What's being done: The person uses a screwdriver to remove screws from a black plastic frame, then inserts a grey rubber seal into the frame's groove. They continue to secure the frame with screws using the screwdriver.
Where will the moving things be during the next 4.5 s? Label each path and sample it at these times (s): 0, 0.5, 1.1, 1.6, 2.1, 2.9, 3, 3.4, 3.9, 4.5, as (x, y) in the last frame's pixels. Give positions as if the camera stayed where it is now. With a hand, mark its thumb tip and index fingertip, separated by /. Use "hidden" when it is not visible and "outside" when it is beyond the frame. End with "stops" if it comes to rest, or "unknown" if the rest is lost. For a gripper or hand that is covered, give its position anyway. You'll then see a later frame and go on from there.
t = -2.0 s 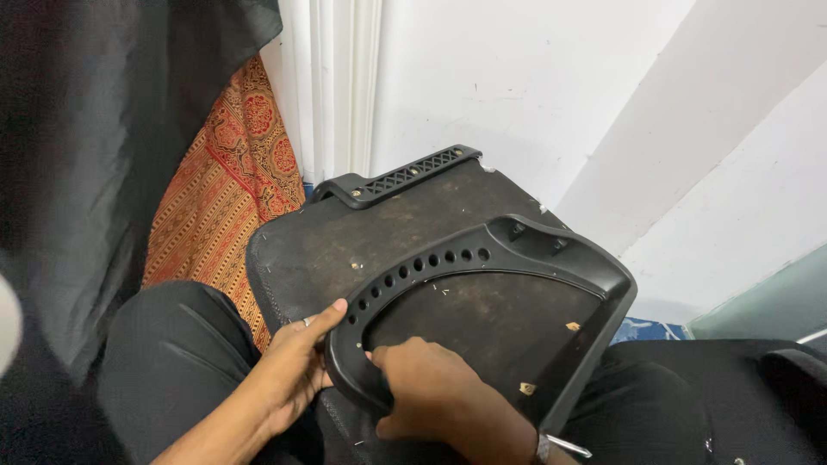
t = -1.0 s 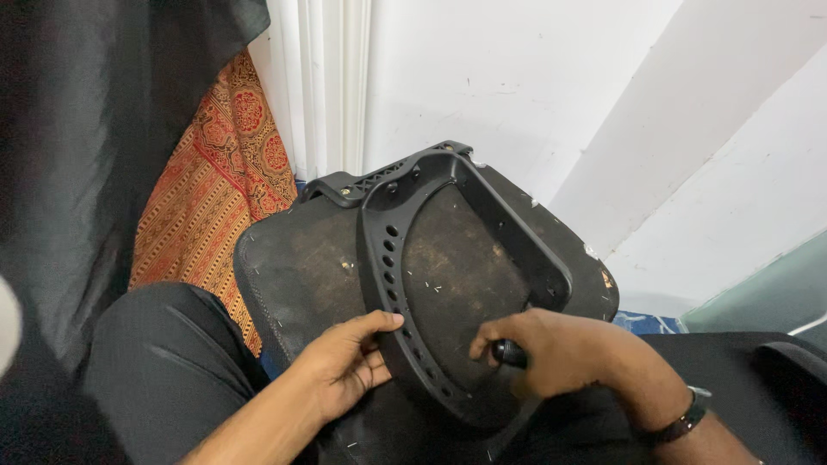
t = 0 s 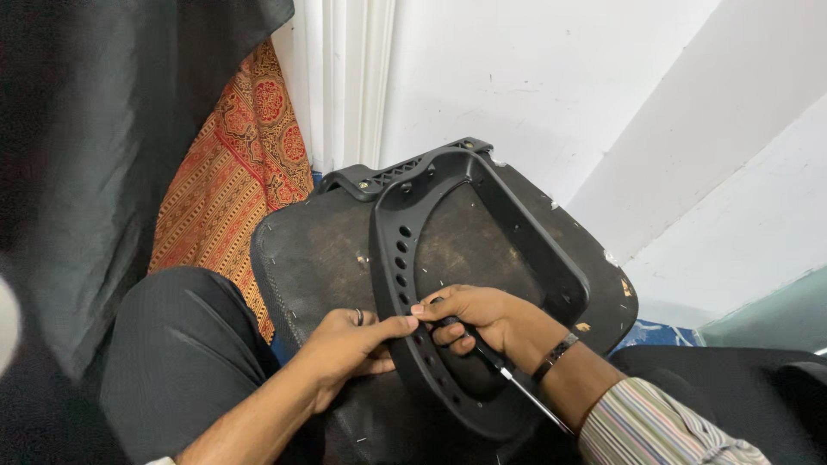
black-handled screwdriver: (499, 364) (488, 266) (472, 274) (509, 340) (501, 328) (475, 251) (476, 251) (478, 251) (475, 247) (464, 230)
small silver screw: hidden hidden (440, 290) (418, 311) stops
left hand: (409, 320)/(393, 340) (398, 320)/(401, 321) (394, 316)/(396, 323) (395, 315)/(399, 324) (397, 318)/(400, 316) stops
right hand: (417, 310)/(424, 321) (470, 273)/(461, 264) (448, 289)/(446, 291) (427, 311)/(426, 315) (423, 319)/(427, 319) (497, 224)/(520, 177) (502, 220)/(523, 172) (505, 219)/(525, 173) (498, 217)/(520, 164) (473, 178)/(477, 159)

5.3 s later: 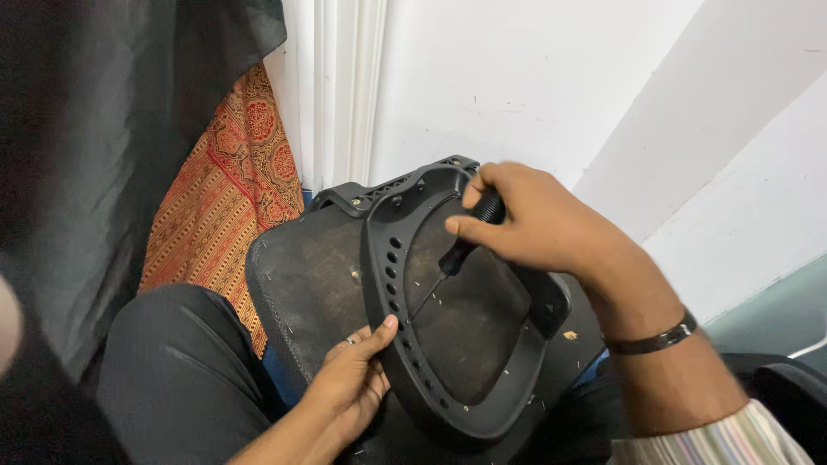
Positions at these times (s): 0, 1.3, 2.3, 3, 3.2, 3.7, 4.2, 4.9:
black-handled screwdriver: (457, 253) (478, 261) (471, 257) (467, 264) (466, 254) (458, 256) (455, 257) (459, 251)
right hand: (441, 224)/(466, 207) (493, 255)/(477, 225) (488, 242)/(473, 218) (486, 218)/(516, 244) (460, 239)/(455, 207) (459, 239)/(451, 226) (464, 232)/(464, 215) (457, 198)/(488, 193)

